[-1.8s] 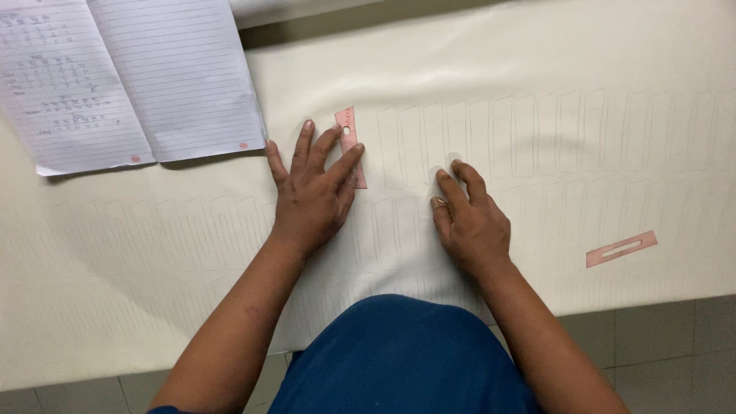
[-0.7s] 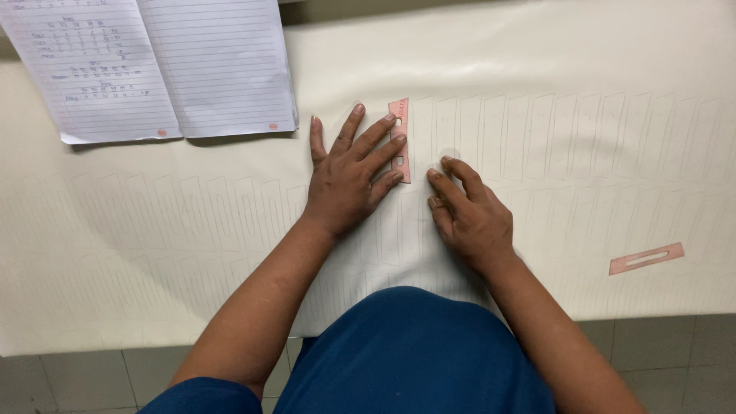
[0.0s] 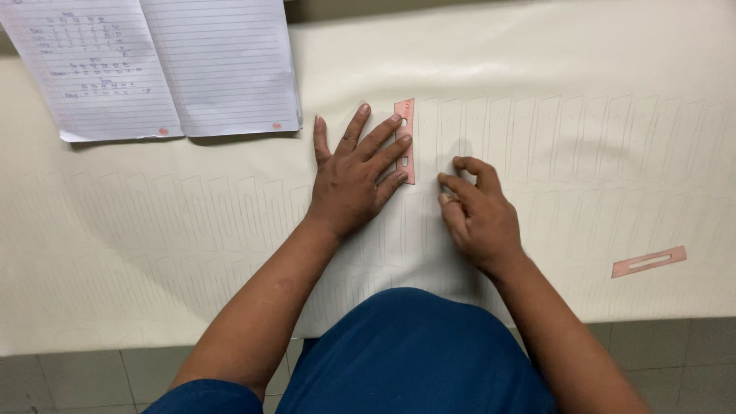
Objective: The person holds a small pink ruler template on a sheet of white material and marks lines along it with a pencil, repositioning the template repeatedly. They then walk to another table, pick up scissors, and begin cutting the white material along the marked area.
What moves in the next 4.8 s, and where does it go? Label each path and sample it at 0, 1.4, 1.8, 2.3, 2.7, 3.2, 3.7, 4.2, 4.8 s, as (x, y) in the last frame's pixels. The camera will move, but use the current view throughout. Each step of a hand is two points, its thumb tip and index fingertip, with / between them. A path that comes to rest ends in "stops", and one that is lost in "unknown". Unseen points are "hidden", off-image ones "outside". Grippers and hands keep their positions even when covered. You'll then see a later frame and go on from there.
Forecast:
thin yellow pencil: hidden (442, 180) (440, 195) (429, 193) (428, 142) (432, 130) (442, 119) (447, 139) (438, 169)
left hand: (405, 178)/(408, 141) (415, 175)/(416, 140) (411, 174)/(411, 159) (408, 192)/(411, 157) (420, 172)/(408, 120) (421, 179)/(415, 153) (422, 182)/(414, 153) (421, 182)/(413, 152) (420, 183)/(408, 161)
right hand: (444, 197)/(440, 176) (435, 181)/(436, 177) (440, 200)/(440, 197) (421, 194)/(420, 190) (420, 141)/(419, 136) (424, 128)/(428, 126) (434, 117)/(438, 115) (439, 137)/(442, 135) (432, 169)/(434, 167)

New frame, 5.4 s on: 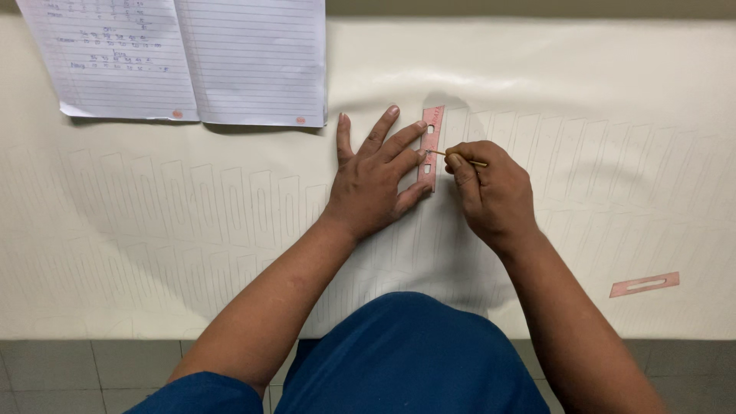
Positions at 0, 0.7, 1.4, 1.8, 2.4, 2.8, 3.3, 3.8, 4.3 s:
pink template with two small holes: (430, 148) (418, 148) (403, 145) (404, 146) (406, 147) (411, 146) stops
thin yellow pencil: (459, 159) (483, 203) (480, 206) (479, 206) (447, 135) (424, 136) (429, 106) (447, 124) (439, 202)
left hand: (431, 185)/(417, 169) (411, 186)/(421, 156) (402, 186)/(407, 149) (404, 189)/(406, 157) (407, 189)/(407, 153) (412, 185)/(409, 158) (414, 183)/(414, 154) (415, 188)/(409, 160) (405, 172)/(407, 159)
right hand: (453, 159)/(454, 155) (483, 189)/(467, 190) (477, 191)/(464, 191) (476, 192)/(463, 191) (445, 134)/(440, 131) (414, 138)/(419, 131) (418, 107)/(423, 102) (436, 127)/(440, 124) (433, 206)/(430, 201)

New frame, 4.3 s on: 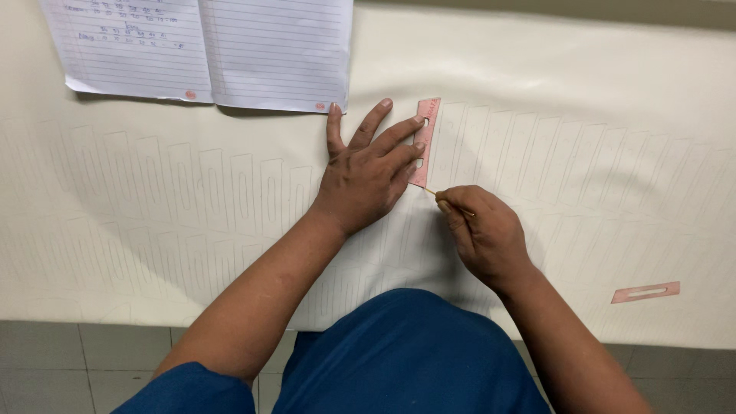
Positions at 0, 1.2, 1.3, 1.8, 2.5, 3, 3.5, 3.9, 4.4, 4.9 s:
pink template with two small holes: (423, 143) (424, 145) (424, 145) (423, 146) (423, 146) (424, 145) (422, 143) (403, 166) (370, 165) (366, 173)
thin yellow pencil: (449, 200) (451, 173) (449, 174) (461, 155) (454, 138) (445, 159) (446, 166) hidden hidden hidden
left hand: (413, 167)/(417, 155) (423, 185)/(421, 143) (421, 185)/(415, 158) (421, 187)/(413, 166) (424, 184)/(416, 168) (423, 182)/(414, 166) (421, 181)/(415, 157) (399, 206)/(387, 201) (362, 187)/(358, 160) (358, 183)/(359, 176)
right hand: (442, 203)/(439, 199) (443, 171)/(443, 166) (441, 174)/(440, 171) (453, 153)/(451, 149) (447, 137)/(449, 134) (436, 158)/(438, 154) (439, 160)/(439, 156) (545, 244)/(530, 229) outside unknown

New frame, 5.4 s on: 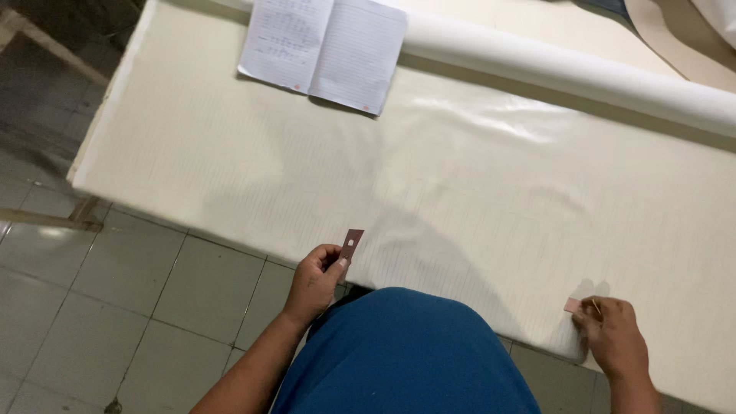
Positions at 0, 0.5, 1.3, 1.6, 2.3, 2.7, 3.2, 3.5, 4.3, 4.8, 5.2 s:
pink template with two small holes: (348, 252) (367, 285) (301, 260) (267, 260) (234, 219) (229, 144) (269, 137) (285, 163) (216, 65) (216, 73) (221, 53)
pink template with long slot: (580, 307) (575, 298) (298, 241) (266, 261) (233, 221) (228, 144) (265, 135) (280, 160) (210, 59) (211, 66) (215, 44)
thin yellow pencil: (596, 307) (590, 296) hidden hidden hidden hidden (294, 140) hidden hidden hidden hidden
left hand: (345, 258)/(348, 252) (368, 292)/(370, 284) (286, 275)/(304, 262) (254, 271)/(271, 257) (216, 221)/(227, 219) (121, 206)/(138, 196) (59, 165)/(87, 161) (103, 120)/(129, 123) outside outside outside
right hand: (571, 308)/(585, 298) (567, 294)/(586, 288) (311, 253)/(315, 247) (285, 238)/(285, 233) (252, 203)/(250, 201) (240, 139)/(243, 141) (275, 129)/(282, 133) (292, 154)/(303, 161) (226, 68)/(238, 69) (213, 84)/(228, 88) (216, 64)/(232, 68)

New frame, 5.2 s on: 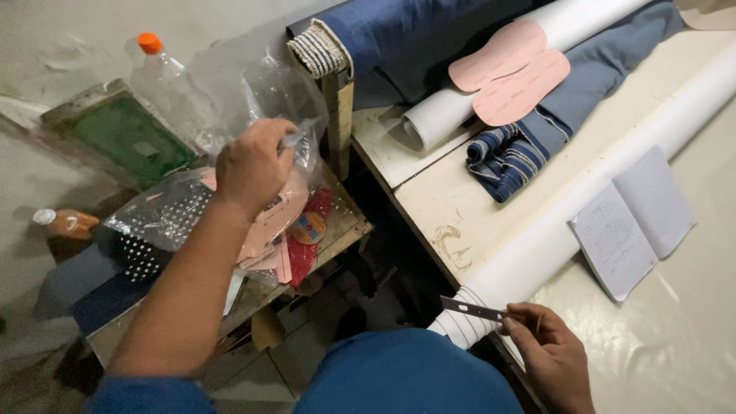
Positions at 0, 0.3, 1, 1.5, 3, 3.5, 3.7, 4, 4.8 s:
pink template with two small holes: (476, 310) (431, 226) hidden hidden hidden hidden hidden hidden hidden
pink template with long slot: (476, 310) (431, 226) hidden hidden hidden hidden hidden hidden hidden
clear plastic bag of pink templates: (247, 195) (256, 195) (262, 200) (262, 199) (239, 215) stops
left hand: (289, 149)/(292, 131) (297, 219)/(302, 207) (287, 227)/(284, 217) (300, 238)/(296, 225) outside/(442, 396) outside outside outside outside
right hand: (513, 323)/(512, 310) (472, 239)/(473, 223) (351, 152)/(350, 147) (368, 165)/(368, 142) (602, 347)/(611, 317) unknown

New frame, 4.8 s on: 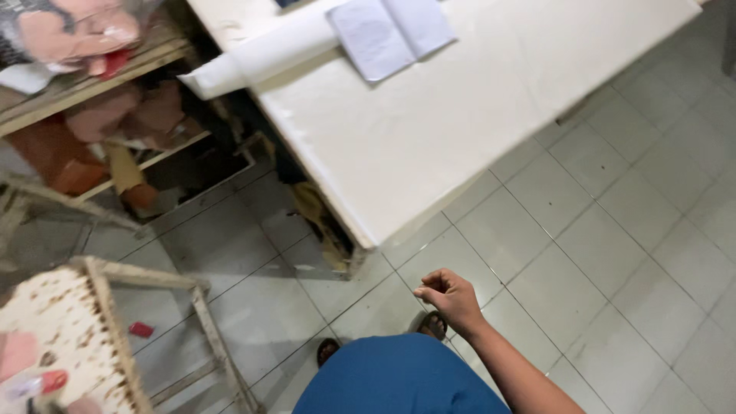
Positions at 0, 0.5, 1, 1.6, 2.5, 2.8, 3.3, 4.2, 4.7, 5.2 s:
red-handled scissors: (324, 341) (462, 250) (605, 195) (702, 196) (690, 48) (659, 7) outside outside outside outside
large sheet of white material: (460, 92) (460, 92) (460, 92) (460, 92) (460, 92) (460, 92) (460, 92) (498, 115) (501, 120) (501, 120)
left hand: (143, 368)/(129, 369) (453, 254)/(460, 252) (589, 206)/(589, 201) (615, 97)/(609, 81) (600, 79)/(579, 69) (625, 60)/(600, 55) (632, 49)/(614, 49) outside outside (599, 1)/outside
right hand: (412, 284)/(417, 277) (508, 262)/(488, 262) (598, 226)/(586, 213) (689, 198)/(663, 201) (686, 57)/(672, 67) (650, 18)/(645, 31) outside outside/(594, 4) outside/(592, 6) outside/(595, 0)

